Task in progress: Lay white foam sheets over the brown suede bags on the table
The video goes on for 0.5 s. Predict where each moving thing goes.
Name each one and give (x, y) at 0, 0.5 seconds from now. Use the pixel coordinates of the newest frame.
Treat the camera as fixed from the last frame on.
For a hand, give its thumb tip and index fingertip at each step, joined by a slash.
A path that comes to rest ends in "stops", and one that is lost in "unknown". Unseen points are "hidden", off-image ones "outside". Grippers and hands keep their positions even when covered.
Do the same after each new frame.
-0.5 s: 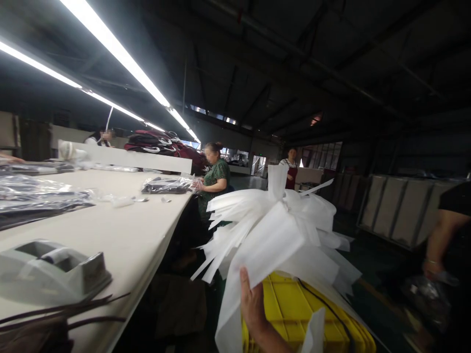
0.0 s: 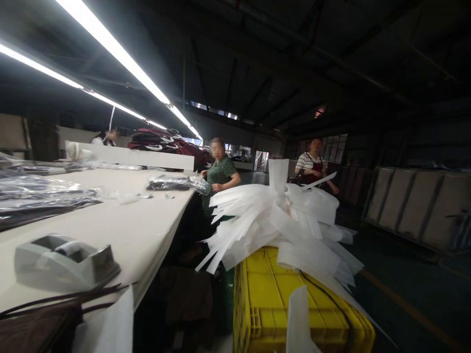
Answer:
white foam sheet: (209, 323) outside

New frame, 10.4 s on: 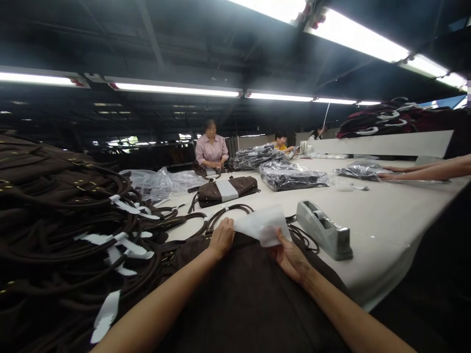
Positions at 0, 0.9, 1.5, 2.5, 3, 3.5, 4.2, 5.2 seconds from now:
brown suede bag: (250, 294) (246, 289) (244, 278) (239, 284) (248, 271) (245, 263) (244, 261) (246, 277)
white foam sheet: (261, 226) (258, 208) (251, 212) (218, 208) (217, 205) (221, 204) (214, 206) (249, 260)
left hand: (237, 232)/(235, 229) (220, 220)/(221, 223) (224, 224)/(223, 207) (218, 216)/(216, 217) (221, 216)/(218, 217) (224, 216)/(220, 217) (216, 217)/(215, 217) (231, 280)/(248, 260)
right hand: (277, 226)/(269, 224) (273, 203)/(264, 203) (264, 211)/(255, 211) (232, 234)/(233, 227) (233, 233)/(238, 231) (232, 230)/(239, 230) (248, 227)/(248, 224) (259, 217)/(259, 218)

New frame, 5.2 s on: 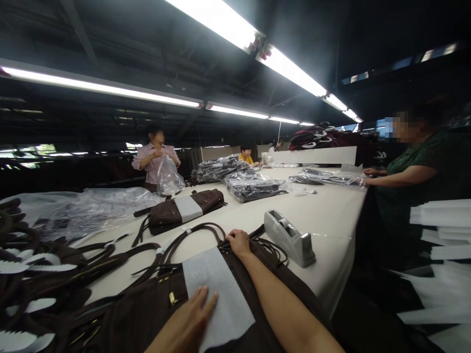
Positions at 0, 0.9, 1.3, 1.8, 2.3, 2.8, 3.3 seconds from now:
white foam sheet: (217, 296) (210, 294) (210, 293) (211, 296) (211, 299) (210, 307) (210, 316)
left hand: (193, 336)/(216, 295) (196, 340)/(214, 300) outside/(217, 316) outside/(220, 322) outside/(221, 325) outside/(216, 338) unknown
right hand: (227, 236)/(227, 237) (206, 301)/(198, 289) (207, 305)/(202, 280) (208, 310)/(202, 286) (212, 314)/(202, 300) (214, 302)/(205, 290) (213, 306)/(204, 291)

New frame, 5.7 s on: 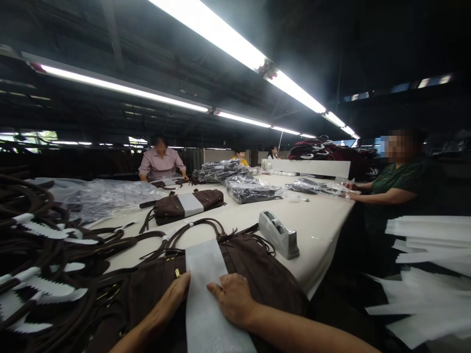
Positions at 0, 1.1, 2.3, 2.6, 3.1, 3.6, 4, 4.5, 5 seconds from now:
white foam sheet: (208, 299) (210, 311) (216, 311) (214, 306) (214, 302) (212, 296) (210, 275) (208, 282) (211, 279)
left hand: (193, 267)/(208, 276) (199, 273)/(195, 280) (198, 266)/(196, 276) (197, 260)/(195, 269) (200, 263)/(197, 272) (203, 265)/(200, 273) (201, 268)/(205, 261) (217, 305)/(213, 283) (226, 303)/(216, 278)
right hand: (209, 285)/(217, 295) (217, 278)/(219, 267) (226, 263)/(223, 266) (224, 286)/(225, 288) (228, 288)/(229, 290) (218, 280)/(212, 271) (208, 304)/(207, 281) (247, 267)/(241, 265) (283, 227)/(288, 234)

